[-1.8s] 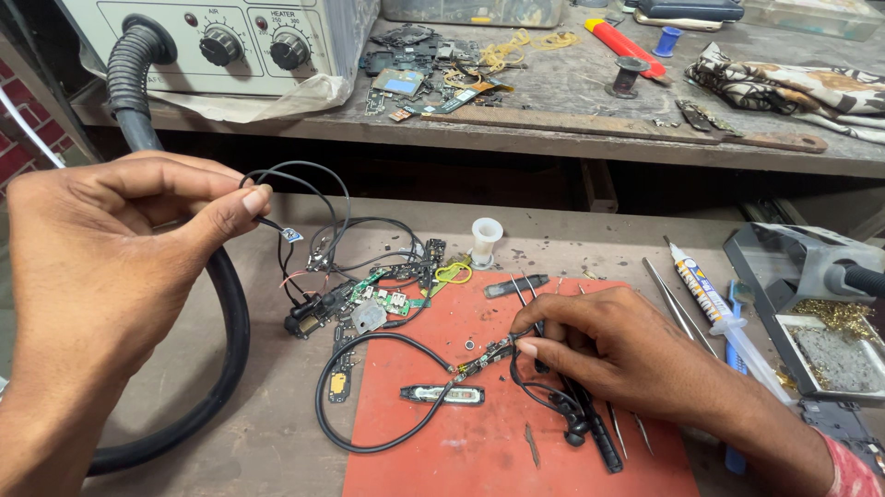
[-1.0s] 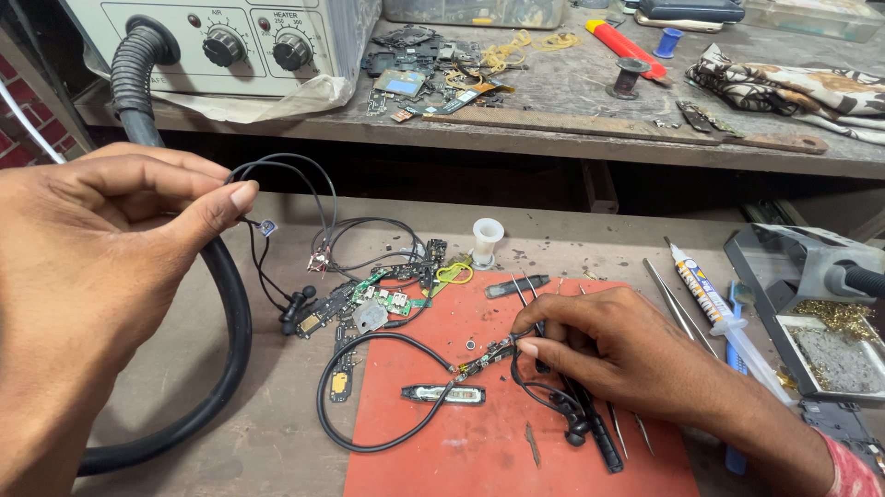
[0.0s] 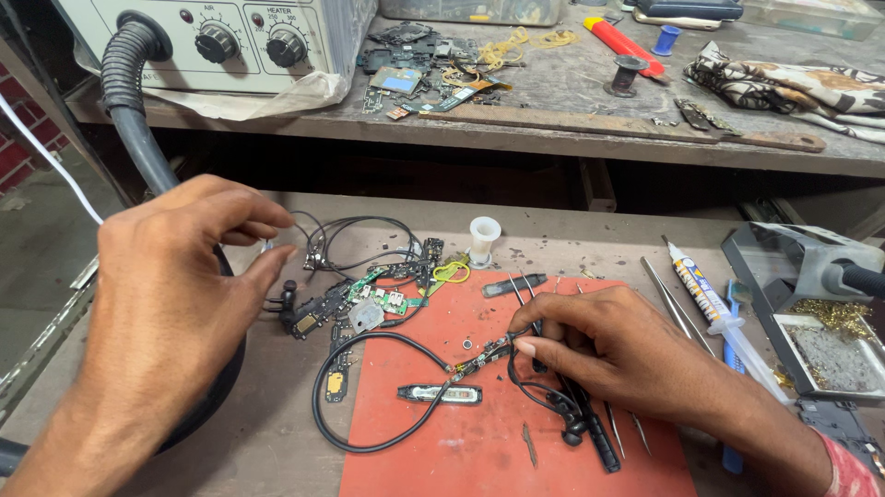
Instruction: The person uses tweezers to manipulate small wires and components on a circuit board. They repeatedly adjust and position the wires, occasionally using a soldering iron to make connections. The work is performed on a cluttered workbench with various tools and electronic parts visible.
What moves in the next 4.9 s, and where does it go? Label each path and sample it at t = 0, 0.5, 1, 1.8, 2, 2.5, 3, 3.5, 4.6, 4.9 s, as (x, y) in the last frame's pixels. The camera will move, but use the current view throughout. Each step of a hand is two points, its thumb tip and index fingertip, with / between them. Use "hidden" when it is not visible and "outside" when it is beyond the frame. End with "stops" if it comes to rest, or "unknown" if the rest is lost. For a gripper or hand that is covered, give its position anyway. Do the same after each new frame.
neckband earphone with exposed circuit board: (481, 359) (480, 360) (492, 354) (512, 352) (511, 351) (512, 352) (511, 351) (515, 357) (516, 334) (499, 341)
left hand: (281, 251)/(276, 218) (364, 251)/(353, 252) (501, 289)/(494, 299) (519, 284)/(497, 297) (510, 291)/(492, 305) (514, 304)/(497, 311) (510, 300)/(499, 304) (517, 309)/(503, 306) (501, 340)/(493, 338) (513, 343)/(506, 337)
right hand: (531, 351)/(515, 330) (528, 351)/(511, 329) (534, 346)/(517, 323) (527, 351)/(540, 344) (531, 350)/(521, 332) (530, 349)/(520, 328) (529, 343)/(520, 320) (534, 350)/(524, 315) (537, 334)/(541, 325) (546, 318)/(538, 316)

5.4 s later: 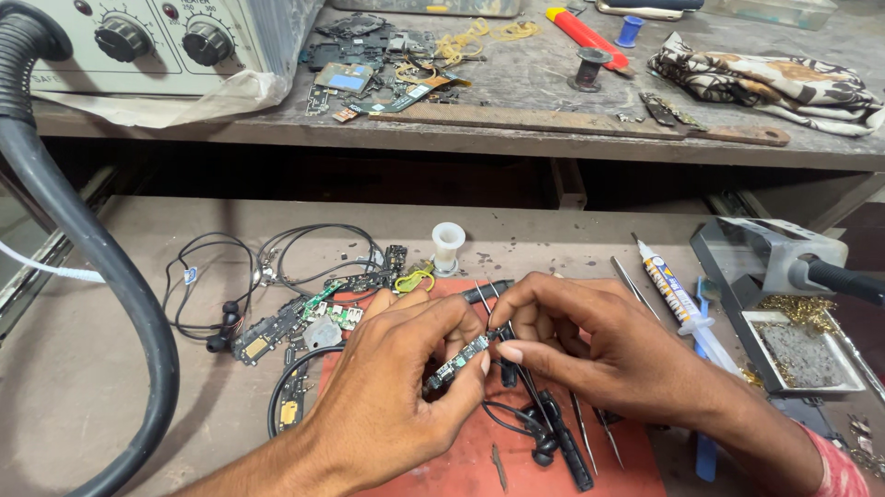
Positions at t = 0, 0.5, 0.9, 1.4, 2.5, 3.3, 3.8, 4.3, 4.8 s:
right hand: (508, 353)/(497, 328) (509, 355)/(505, 337) (511, 358)/(506, 343) (516, 354)/(509, 334) (510, 354)/(503, 335) (505, 356)/(504, 339) (511, 350)/(505, 333) (513, 349)/(513, 337) (514, 357)/(505, 340)

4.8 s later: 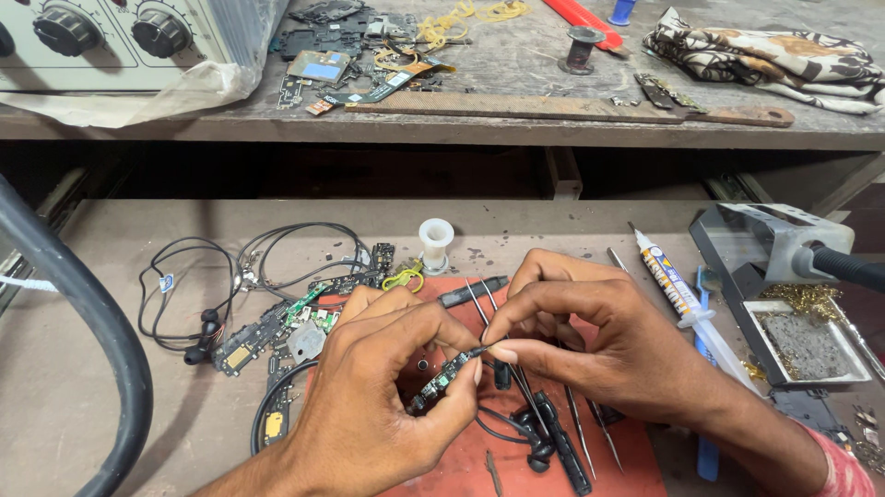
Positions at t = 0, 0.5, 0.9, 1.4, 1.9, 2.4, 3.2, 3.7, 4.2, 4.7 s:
neckband earphone with exposed circuit board: (441, 381) (436, 375) (430, 357) (457, 332) (459, 339) (460, 344) (443, 357) (443, 359) (444, 358) (453, 355)
left hand: (467, 377)/(465, 362) (464, 369)/(462, 349) (453, 356)/(448, 348) (462, 341)/(455, 340) (466, 358)/(456, 357) (469, 364)/(459, 356) (468, 362)/(448, 357) (471, 362)/(455, 353) stops
right hand: (502, 362)/(491, 344) (509, 336)/(484, 315) (505, 328)/(504, 330) (514, 319)/(505, 316) (497, 350)/(486, 334) (497, 349)/(490, 338) (501, 347)/(495, 333) (500, 344)/(492, 329) (499, 339)/(494, 332) (503, 343)/(496, 340)

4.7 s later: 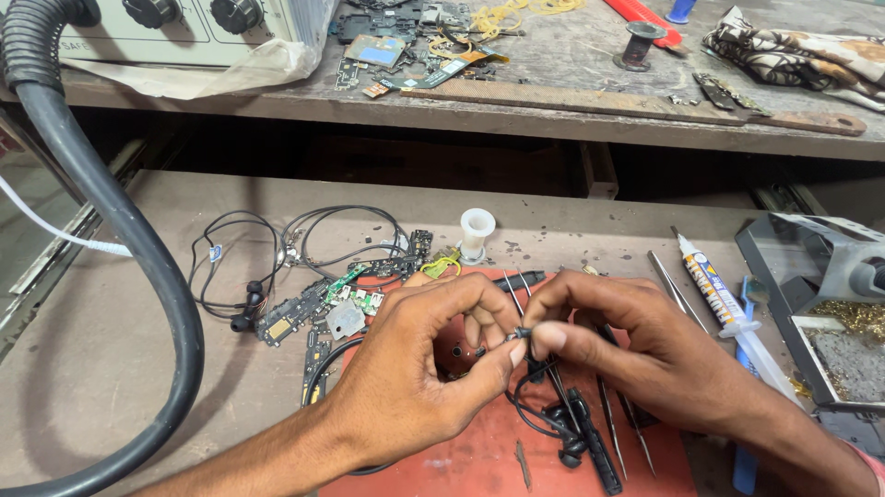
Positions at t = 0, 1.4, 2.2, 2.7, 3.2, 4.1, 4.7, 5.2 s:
neckband earphone with exposed circuit board: (498, 345) (494, 356) (492, 362) (492, 362) (490, 358) (494, 360) (501, 357) (503, 356)
left hand: (522, 352)/(508, 345) (523, 369)/(524, 365) (534, 377)/(530, 370) (524, 370)/(517, 357) (519, 365)/(502, 356) (525, 367)/(511, 357) stops
right hand: (548, 337)/(539, 334) (556, 352)/(555, 370) (569, 351)/(558, 359) (563, 363)/(552, 358) (571, 355)/(559, 323) (578, 340)/(573, 368) (558, 351)/(547, 354) (557, 346)/(546, 352)

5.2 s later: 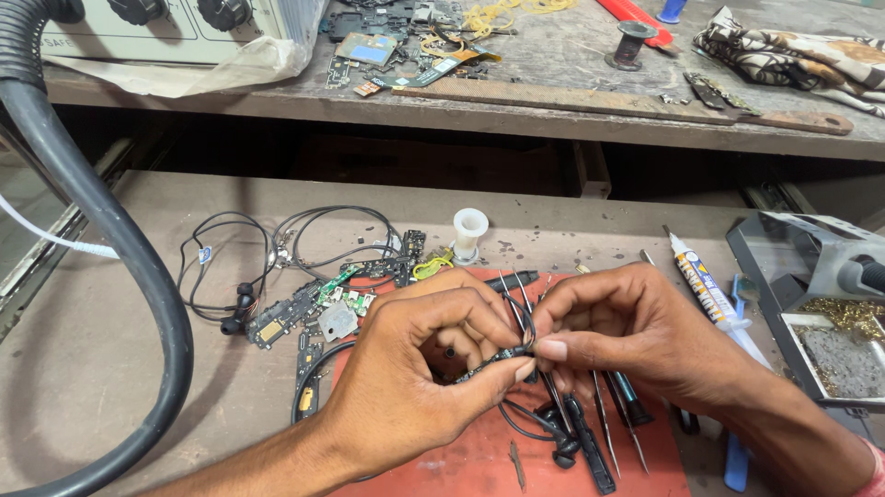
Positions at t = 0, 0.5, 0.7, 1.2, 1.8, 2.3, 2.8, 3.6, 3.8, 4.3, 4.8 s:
neckband earphone with exposed circuit board: (496, 358) (527, 341) (527, 343) (527, 340) (528, 341) (528, 340) (527, 336) (527, 337) (528, 338) (531, 345) (529, 349)
left hand: (525, 369)/(510, 357) (514, 355)/(514, 355) (517, 355)/(521, 356) (516, 352)/(516, 357) (517, 358)/(514, 353) (515, 353)/(516, 349) (512, 349)/(516, 350) (511, 350)/(519, 349) (516, 350)/(527, 350) (517, 342)/(529, 356) (514, 344)/(531, 358)
right hand: (551, 346)/(539, 352) (552, 338)/(547, 342) (549, 341)/(542, 334) (554, 336)/(539, 331) (554, 340)/(540, 331) (551, 333)/(538, 331) (553, 329)/(536, 328) (553, 334)/(538, 327) (551, 340)/(539, 329) stops

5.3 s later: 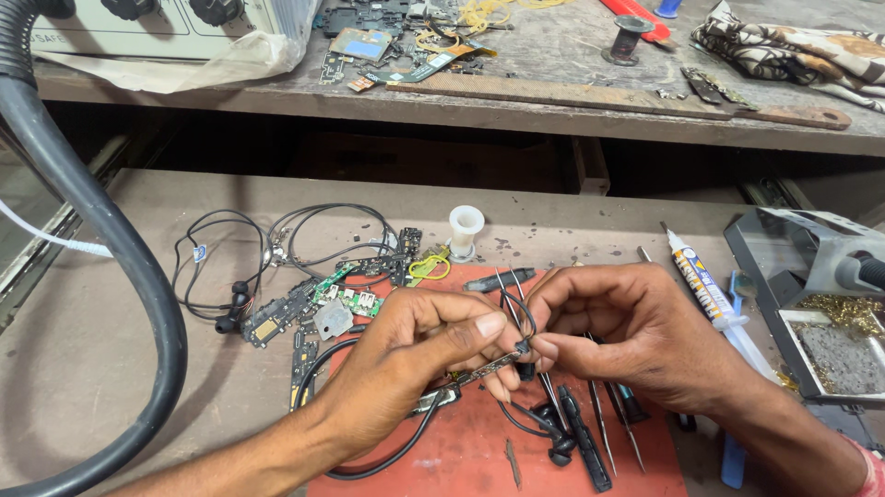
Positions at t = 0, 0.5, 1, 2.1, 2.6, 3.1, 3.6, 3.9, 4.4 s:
neckband earphone with exposed circuit board: (484, 370) (483, 374) (477, 383) (477, 385) (473, 388) (472, 389) (471, 390) (483, 364) (476, 369)
left hand: (492, 317)/(518, 349) (504, 340)/(530, 357) (506, 349)/(527, 356) (506, 347)/(524, 367) (511, 347)/(532, 361) (515, 348)/(530, 366) (514, 348)/(533, 359) (507, 329)/(528, 351) (502, 328)/(529, 348)
right hand: (546, 347)/(535, 335) (547, 343)/(536, 331) (548, 344)/(538, 332) (549, 351)/(541, 341) (547, 349)/(542, 340) (546, 351)/(544, 344) (550, 346)/(549, 336) (551, 332)/(550, 324) (546, 331)/(549, 331)

